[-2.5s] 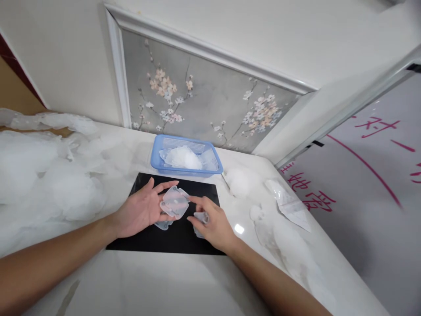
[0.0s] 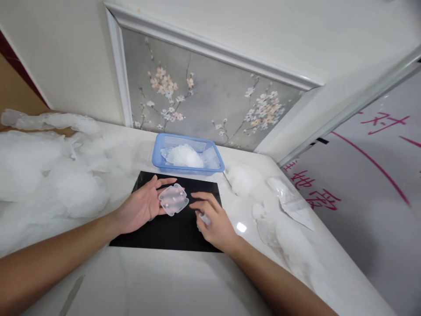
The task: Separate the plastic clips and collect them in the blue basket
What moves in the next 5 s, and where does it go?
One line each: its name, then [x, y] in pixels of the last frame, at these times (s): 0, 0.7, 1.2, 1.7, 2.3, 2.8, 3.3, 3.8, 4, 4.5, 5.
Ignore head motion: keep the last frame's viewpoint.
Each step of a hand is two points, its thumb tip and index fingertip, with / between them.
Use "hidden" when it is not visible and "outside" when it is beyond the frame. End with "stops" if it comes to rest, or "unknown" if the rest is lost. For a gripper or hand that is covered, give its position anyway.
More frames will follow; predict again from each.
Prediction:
translucent plastic clip: [174, 199] [179, 192] [194, 198] [197, 201] [202, 221] hidden hidden hidden hidden hidden hidden
translucent plastic clip: [153, 212] [153, 212] [159, 200] [167, 199] [169, 200] [169, 202] [179, 197] [182, 202] [163, 158] hidden hidden
stack of translucent clips: [205, 221] [205, 227] [215, 219] [217, 217] [206, 220] [193, 230] [208, 225] [213, 217] [195, 161] hidden hidden
bunch of joined plastic clips: hidden hidden hidden hidden hidden hidden hidden hidden hidden outside [19, 182]
left hand: [159, 174]/[176, 180] [164, 181]/[173, 178] [165, 201]/[162, 201] [163, 180]/[171, 186] [154, 173]/[172, 186] [156, 174]/[173, 185] [166, 182]/[180, 188] [172, 211]/[178, 195] [177, 257]/[192, 227] [177, 277]/[197, 258] [169, 277]/[188, 255]
right hand: [200, 214]/[191, 212] [199, 213]/[185, 201] [202, 197]/[203, 199] [207, 198]/[209, 197] [198, 204]/[200, 202] [193, 221]/[176, 220] [196, 206]/[189, 193] [199, 192]/[199, 192] [183, 150]/[188, 156] [93, 181]/[96, 157] [29, 185]/[10, 170]

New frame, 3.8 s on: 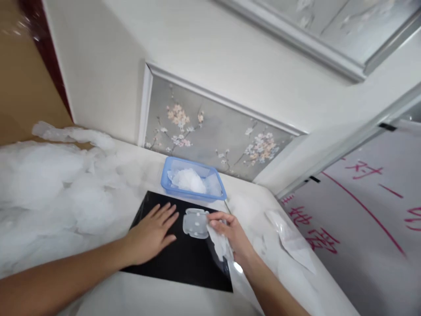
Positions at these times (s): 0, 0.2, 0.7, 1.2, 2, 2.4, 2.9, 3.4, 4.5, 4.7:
translucent plastic clip: [196, 223] [180, 178] hidden hidden hidden hidden hidden hidden hidden hidden
stack of translucent clips: [220, 243] [204, 184] hidden hidden hidden hidden hidden hidden hidden hidden
bunch of joined plastic clips: hidden hidden [17, 190] [45, 186] [141, 201] stops
translucent plastic clip: hidden hidden hidden hidden [194, 222] [205, 226] [209, 221] [213, 220] stops
translucent plastic clip: hidden hidden hidden hidden [192, 246] [192, 246] [190, 224] [190, 223] [188, 228] [188, 230]
left hand: [180, 232]/[185, 216] [181, 283]/[197, 252] [177, 309]/[200, 290] [173, 305]/[194, 283] [179, 226]/[185, 219] [181, 229]/[183, 223] [182, 218]/[174, 223] [188, 220]/[190, 207] [187, 233]/[192, 213] [188, 234]/[191, 222]
right hand: [208, 215]/[207, 215] [195, 173]/[197, 178] [114, 193]/[119, 171] [56, 190]/[45, 174] [198, 233]/[196, 215] [210, 227]/[211, 214] [218, 217]/[217, 214] [222, 223]/[221, 210] [224, 217]/[220, 212] [227, 213]/[218, 211]

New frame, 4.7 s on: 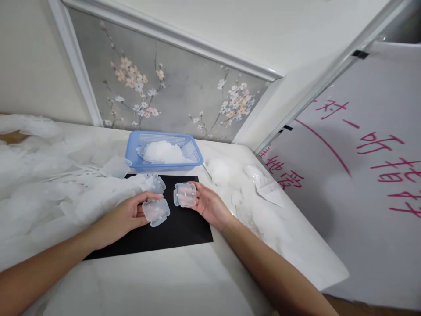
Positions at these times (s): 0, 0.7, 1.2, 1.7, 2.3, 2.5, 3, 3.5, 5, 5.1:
translucent plastic clip: [185, 195] [180, 211] [180, 213] hidden hidden hidden hidden hidden hidden hidden
translucent plastic clip: hidden hidden hidden [151, 191] [178, 203] [179, 201] [181, 201] [180, 201] hidden hidden
translucent plastic clip: hidden hidden hidden hidden hidden [146, 203] [147, 200] [160, 198] [158, 207] [159, 204]
stack of translucent clips: hidden hidden hidden [176, 205] [203, 210] [206, 209] [207, 210] [207, 212] [184, 218] [187, 228]
left hand: [158, 215]/[163, 202] [154, 196]/[161, 200] [157, 202]/[162, 197] [157, 228]/[155, 233] [140, 227]/[145, 231] [126, 226]/[140, 223] [140, 205]/[151, 207] [151, 214]/[165, 202] [151, 209]/[157, 187] [151, 210]/[157, 187]
right hand: [197, 184]/[191, 184] [177, 205]/[176, 193] [168, 213]/[172, 198] [155, 190]/[157, 185] [184, 196]/[184, 193] [187, 195]/[185, 192] [191, 196]/[184, 190] [196, 203]/[183, 186] [168, 216]/[166, 209] [171, 207]/[172, 208]

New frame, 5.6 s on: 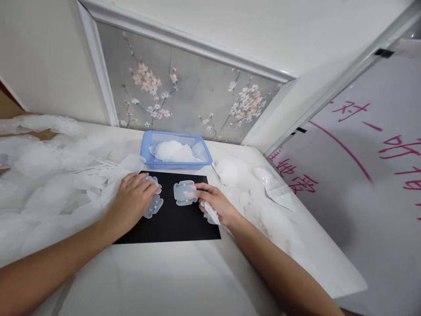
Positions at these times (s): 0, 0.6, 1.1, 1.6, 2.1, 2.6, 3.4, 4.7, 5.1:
translucent plastic clip: [153, 206] [170, 208] [170, 202] [185, 197] [185, 197] hidden hidden hidden hidden
translucent plastic clip: hidden hidden hidden [152, 205] [162, 195] [165, 195] [171, 200] hidden hidden
stack of translucent clips: [210, 213] [209, 213] [194, 209] [211, 214] [209, 214] [203, 213] [192, 212] [204, 214] [198, 220]
left hand: [152, 189]/[159, 189] [170, 200]/[173, 200] [165, 195]/[171, 189] [141, 192]/[159, 187] [161, 187]/[163, 189] [153, 178]/[170, 185] [157, 182]/[176, 189] [162, 192]/[166, 187] [165, 203]/[171, 187]
right hand: [194, 191]/[193, 188] [193, 189]/[194, 190] [184, 207]/[179, 200] [193, 192]/[193, 192] [192, 193]/[192, 192] [192, 195]/[198, 198] [181, 211]/[174, 204] [191, 192]/[204, 198] [188, 205]/[178, 198]

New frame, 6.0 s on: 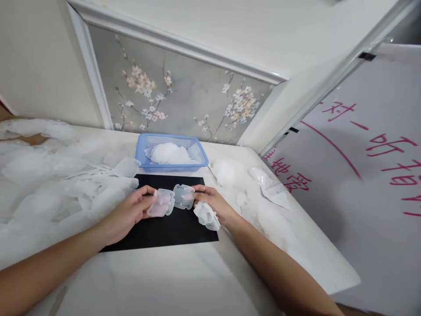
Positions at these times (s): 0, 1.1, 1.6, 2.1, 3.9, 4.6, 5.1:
translucent plastic clip: [161, 203] [167, 210] [182, 198] [182, 197] hidden hidden hidden
stack of translucent clips: [207, 216] [194, 228] [207, 218] [210, 217] hidden hidden hidden
left hand: [161, 195]/[159, 198] [155, 187]/[170, 192] [124, 224]/[139, 209] [144, 203]/[144, 210] [161, 210]/[159, 203] [159, 206]/[157, 198] [160, 205]/[163, 196]
right hand: [192, 195]/[189, 192] [182, 211]/[176, 214] [190, 198]/[187, 194] [192, 198]/[188, 195] unknown

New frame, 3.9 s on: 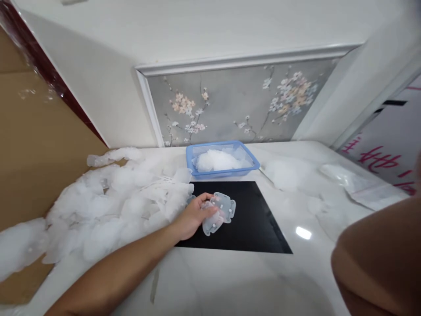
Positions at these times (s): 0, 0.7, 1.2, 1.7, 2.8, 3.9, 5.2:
translucent plastic clip: [224, 207] [221, 203] [223, 200] [230, 197] [230, 199] [231, 201] [234, 195]
translucent plastic clip: [212, 220] [210, 218] [212, 217] [209, 216] [210, 216] [210, 216] [208, 197]
left hand: [222, 208]/[217, 202] [218, 204]/[213, 198] [219, 203]/[218, 195] [219, 202]/[218, 193] [218, 201]/[218, 194] [218, 202]/[219, 196] [199, 185]/[211, 186]

